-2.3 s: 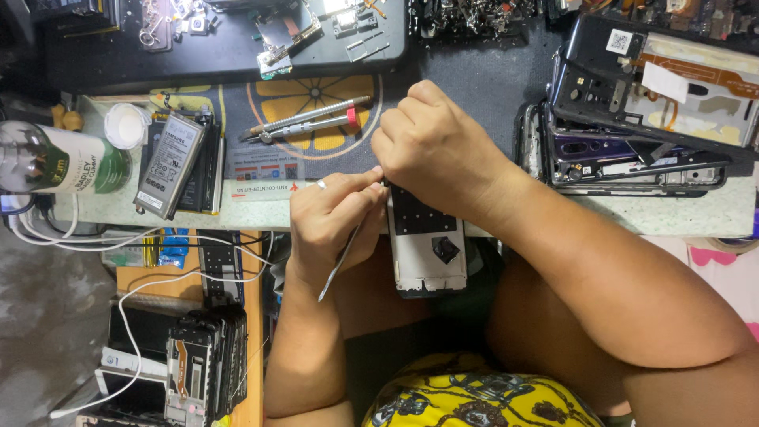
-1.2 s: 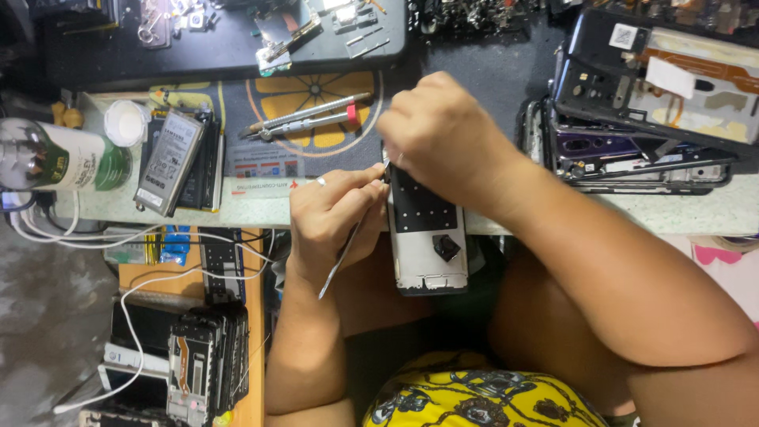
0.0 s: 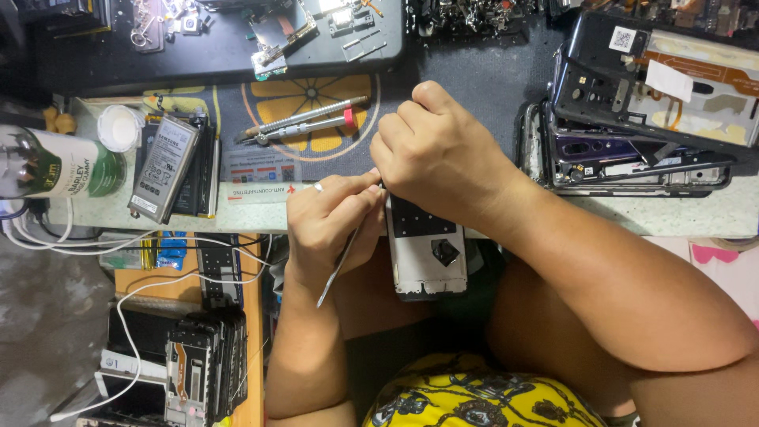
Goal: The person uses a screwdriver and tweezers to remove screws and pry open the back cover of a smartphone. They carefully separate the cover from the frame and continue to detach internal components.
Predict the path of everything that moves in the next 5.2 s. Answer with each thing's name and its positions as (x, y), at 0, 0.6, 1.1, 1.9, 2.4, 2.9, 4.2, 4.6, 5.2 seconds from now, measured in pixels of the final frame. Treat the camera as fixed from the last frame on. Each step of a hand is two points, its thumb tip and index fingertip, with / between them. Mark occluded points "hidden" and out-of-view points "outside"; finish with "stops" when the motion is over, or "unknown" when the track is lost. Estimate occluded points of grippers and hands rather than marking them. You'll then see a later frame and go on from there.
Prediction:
right hand: (393, 150)/(406, 155) (394, 150)/(411, 160) (396, 148)/(408, 155) (394, 144)/(396, 145) (388, 141)/(393, 143) (389, 147)/(389, 142) (388, 151)/(396, 149) (383, 152)/(392, 152) (447, 268)/(441, 257)

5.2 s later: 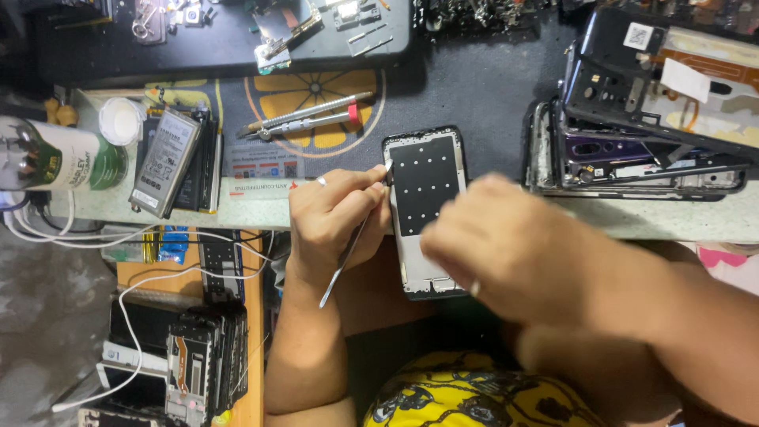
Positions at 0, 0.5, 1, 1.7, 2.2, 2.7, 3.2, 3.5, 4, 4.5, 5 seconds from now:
opened smartphone frame with dotted black panel: (428, 212) (429, 213) (425, 212) (465, 199) (465, 197) (465, 194) (465, 193) (457, 190) stops
thin metal pry tool: (355, 240) (351, 239) (350, 233) (322, 217) (326, 216) (329, 216) (340, 223) (350, 236) (348, 243) (349, 238) (356, 236)
left hand: (384, 187)/(376, 193) (381, 189)/(373, 192) (381, 189)/(371, 190) (364, 175)/(347, 177) (373, 177)/(353, 178) (377, 176)/(362, 173) (379, 186)/(367, 182) (379, 190)/(370, 192) (374, 196)/(371, 193) (373, 192)/(368, 192) (373, 189)/(375, 185)
right hand: (450, 269)/(444, 258) (511, 315)/(477, 301) (394, 276)/(397, 194) (438, 247)/(398, 181) (414, 211)/(384, 170) (425, 209)/(392, 174) (417, 209)/(398, 179) (413, 218)/(392, 178) (414, 219)/(389, 174) (416, 219)/(390, 175) (420, 223)/(388, 176)

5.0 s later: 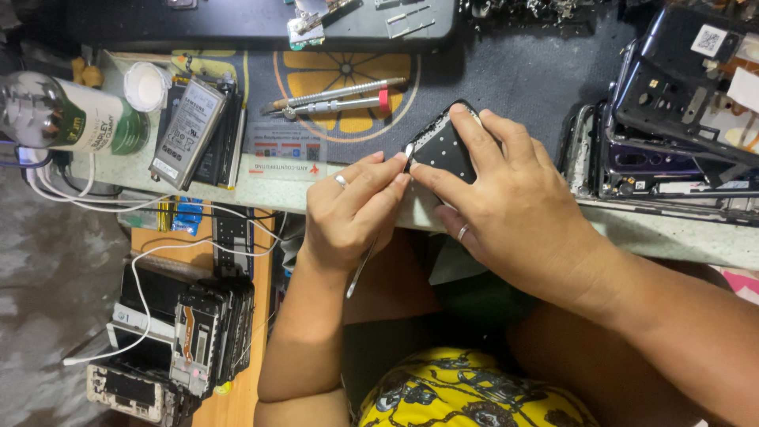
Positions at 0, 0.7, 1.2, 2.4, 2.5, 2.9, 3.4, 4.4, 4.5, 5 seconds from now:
left hand: (400, 177)/(403, 173) (406, 179)/(403, 173) (409, 181)/(402, 181) (408, 179)/(398, 188) stops
right hand: (445, 216)/(417, 165) (441, 209)/(419, 163) (415, 149)/(422, 145) (417, 149)/(426, 146) (415, 149)/(424, 145) (424, 145)/(432, 147) (418, 150)/(425, 149) (421, 136)/(426, 141) (430, 138)/(436, 143) (419, 143)/(433, 150)

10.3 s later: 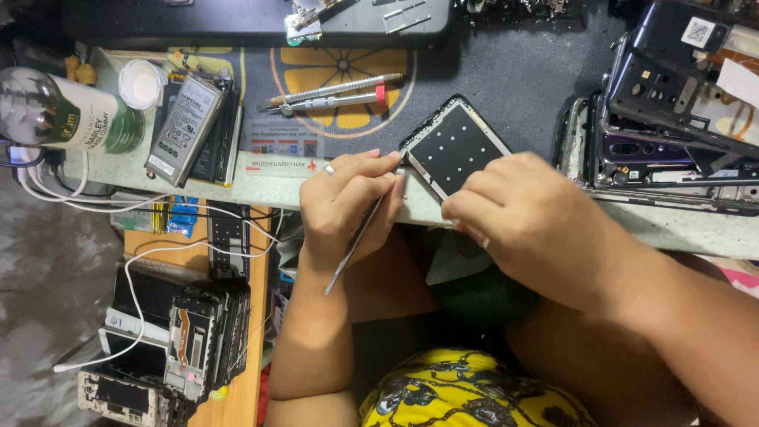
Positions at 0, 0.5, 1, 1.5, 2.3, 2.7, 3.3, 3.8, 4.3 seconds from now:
left hand: (401, 177)/(387, 180) (397, 173)/(388, 175) (397, 169)/(389, 173) (399, 167)/(388, 176) (399, 170)/(392, 169) (401, 169)/(391, 177) (400, 161)/(390, 173) (402, 159)/(391, 169) (396, 167)/(383, 173)
right hand: (461, 230)/(461, 216) (432, 208)/(426, 142) (434, 208)/(423, 150) (436, 207)/(423, 151) (445, 209)/(426, 147) (440, 201)/(424, 148) (442, 205)/(423, 149) (442, 201)/(420, 149) (433, 204)/(419, 153)

